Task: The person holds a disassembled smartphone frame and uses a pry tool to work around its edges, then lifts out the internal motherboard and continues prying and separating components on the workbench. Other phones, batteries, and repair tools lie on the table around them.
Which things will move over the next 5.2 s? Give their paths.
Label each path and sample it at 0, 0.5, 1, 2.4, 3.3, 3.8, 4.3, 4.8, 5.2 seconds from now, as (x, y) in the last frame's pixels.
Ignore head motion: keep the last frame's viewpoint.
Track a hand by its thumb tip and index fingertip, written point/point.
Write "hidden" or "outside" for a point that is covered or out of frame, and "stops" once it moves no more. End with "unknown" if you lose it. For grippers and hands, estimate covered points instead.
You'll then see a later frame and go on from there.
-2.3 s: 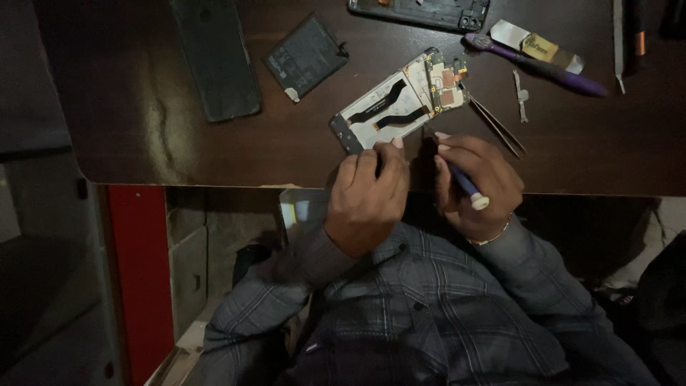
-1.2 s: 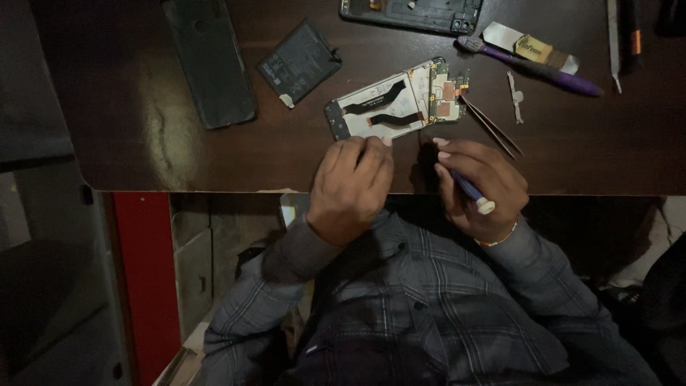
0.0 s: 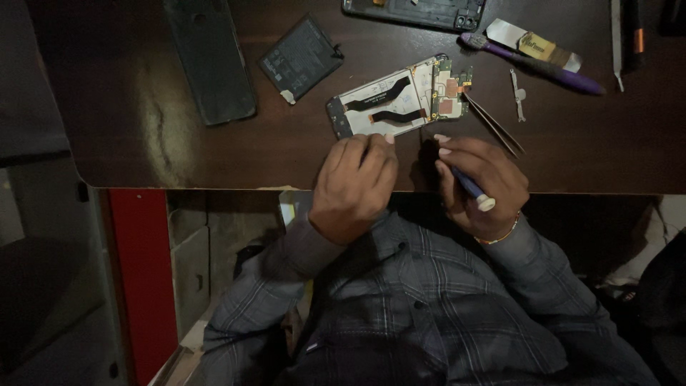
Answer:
blue screwdriver-like pry tool with white cap: (469, 186) (468, 170) (470, 171) (475, 175) (473, 180) (468, 176) (544, 150) (480, 77) (475, 78)
left hand: (386, 154)/(385, 143) (386, 158)/(387, 139) (410, 163)/(413, 121) (408, 161)/(416, 124) (407, 160)/(416, 124) (410, 164)/(416, 129) (407, 160)/(415, 119) stops
right hand: (438, 158)/(446, 151) (440, 147)/(447, 140) (440, 148)/(444, 140) (447, 149)/(453, 146) (444, 154)/(451, 149) (441, 149)/(447, 142) (525, 135)/(523, 124) (459, 122)/(466, 55) (452, 118)/(454, 65)

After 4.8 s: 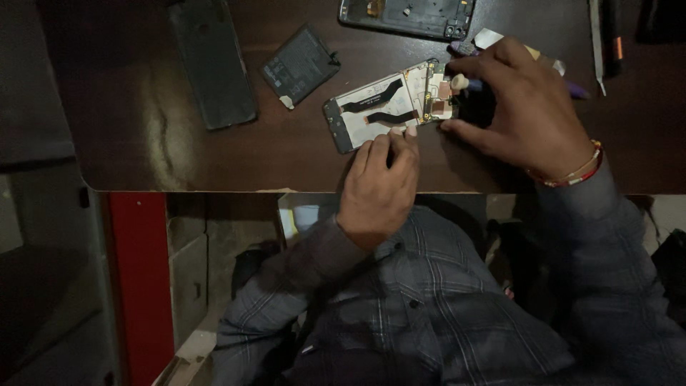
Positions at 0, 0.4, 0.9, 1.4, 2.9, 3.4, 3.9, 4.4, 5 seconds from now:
opened smartphone frame with black flex cables: (382, 105) (381, 106) (382, 106) (382, 105) (383, 101) (382, 101) (393, 94) (385, 98) (384, 101)
green phone motherboard: (439, 92) (434, 93) (425, 94) (424, 92) (425, 90) (421, 92) (425, 86) (421, 92) (411, 109)
blue screwdriver-like pry tool with white cap: (472, 85) (467, 86) (456, 89) (460, 91) (457, 73) (451, 78) (448, 78) (445, 86) (480, 89)
right hand: (453, 128)/(458, 64) (446, 125)/(447, 73) (444, 117)/(431, 70) (444, 115)/(435, 77) (442, 112)/(441, 59) (434, 106)/(437, 66) (440, 96)/(440, 61) (437, 103)/(433, 67) (449, 104)/(467, 64)

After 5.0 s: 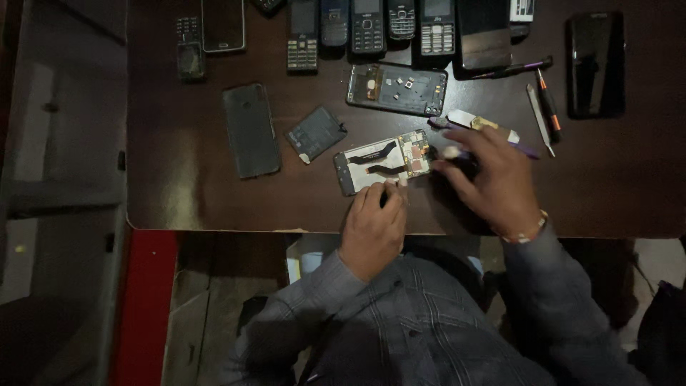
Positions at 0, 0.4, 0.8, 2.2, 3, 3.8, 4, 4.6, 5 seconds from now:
opened smartphone frame with black flex cables: (383, 163) (369, 173) (369, 180) (375, 185) stops
green phone motherboard: (415, 153) (415, 153) (415, 153) (415, 153) (415, 153) (415, 153) (415, 153) (400, 166) (398, 162)
blue screwdriver-like pry tool with white cap: (461, 153) (526, 199) (471, 223) (432, 223) (441, 219) (444, 215) (462, 211) (444, 189) (442, 183)
left hand: (396, 215)/(402, 181) (393, 221)/(389, 192) (389, 226)/(388, 198) (385, 237)/(393, 204) stops
right hand: (437, 165)/(449, 134) (504, 194)/(500, 196) (455, 219)/(451, 204) (409, 210)/(421, 203) (419, 214)/(426, 201) (422, 208)/(428, 198) (435, 200)/(444, 197) (442, 191)/(433, 173) (433, 184)/(439, 172)

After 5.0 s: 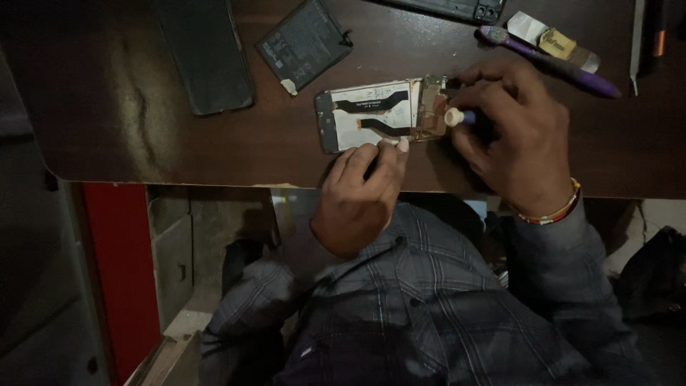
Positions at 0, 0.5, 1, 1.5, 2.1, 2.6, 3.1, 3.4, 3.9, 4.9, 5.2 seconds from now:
blue screwdriver-like pry tool with white cap: (465, 117) (475, 133) (466, 143) (481, 130) (485, 131) (483, 122) (481, 109) (477, 109) (466, 112) (460, 100) (458, 98)
right hand: (452, 117)/(465, 103) (455, 139)/(468, 120) (449, 124)/(462, 114) (445, 123)/(462, 111) (453, 131)/(465, 118) (453, 126)/(462, 114) (452, 114)/(455, 102) (447, 113)/(449, 101) (446, 145)/(442, 97) (442, 139)/(448, 77) (439, 142)/(443, 82)

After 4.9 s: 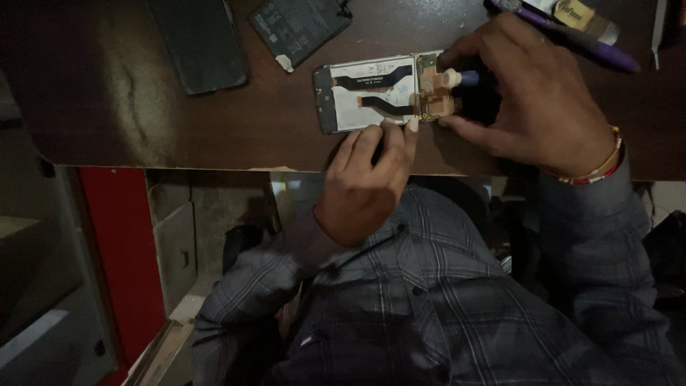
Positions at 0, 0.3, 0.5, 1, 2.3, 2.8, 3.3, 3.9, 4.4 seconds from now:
blue screwdriver-like pry tool with white cap: (466, 78) (464, 77) (465, 77) (466, 80) (465, 87) (460, 89) (462, 86) (464, 79) (463, 93)

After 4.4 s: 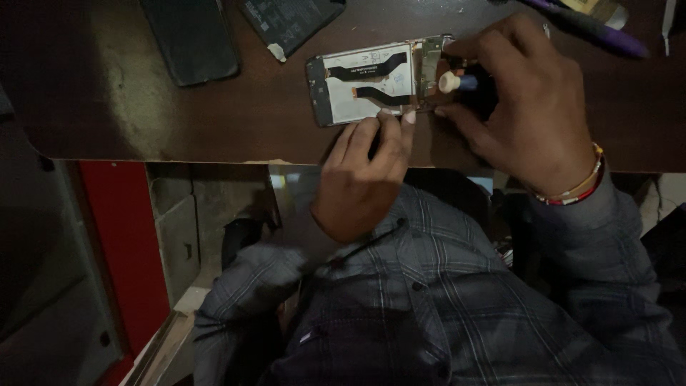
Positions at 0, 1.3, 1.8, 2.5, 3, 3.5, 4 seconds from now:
opened smartphone frame with black flex cables: (382, 81) (414, 92) (428, 107) (424, 108) (414, 103) (401, 108) (395, 115)
green phone motherboard: (435, 73) (455, 74) (461, 81) stops
blue screwdriver-like pry tool with white cap: (464, 83) (508, 93) (485, 189) (471, 189) (459, 190) (449, 183) (430, 188)
left hand: (392, 149)/(406, 114) (417, 158)/(436, 120) (437, 178)/(430, 149) (411, 186)/(429, 150) (353, 169)/(356, 145) (365, 185)/(377, 160) (361, 190)/(377, 165)
right hand: (442, 107)/(460, 55) (482, 115)/(483, 54) (449, 185)/(459, 136) (448, 177)/(455, 132) (455, 175)/(450, 135) (468, 165)/(446, 122) (436, 173)/(434, 125)

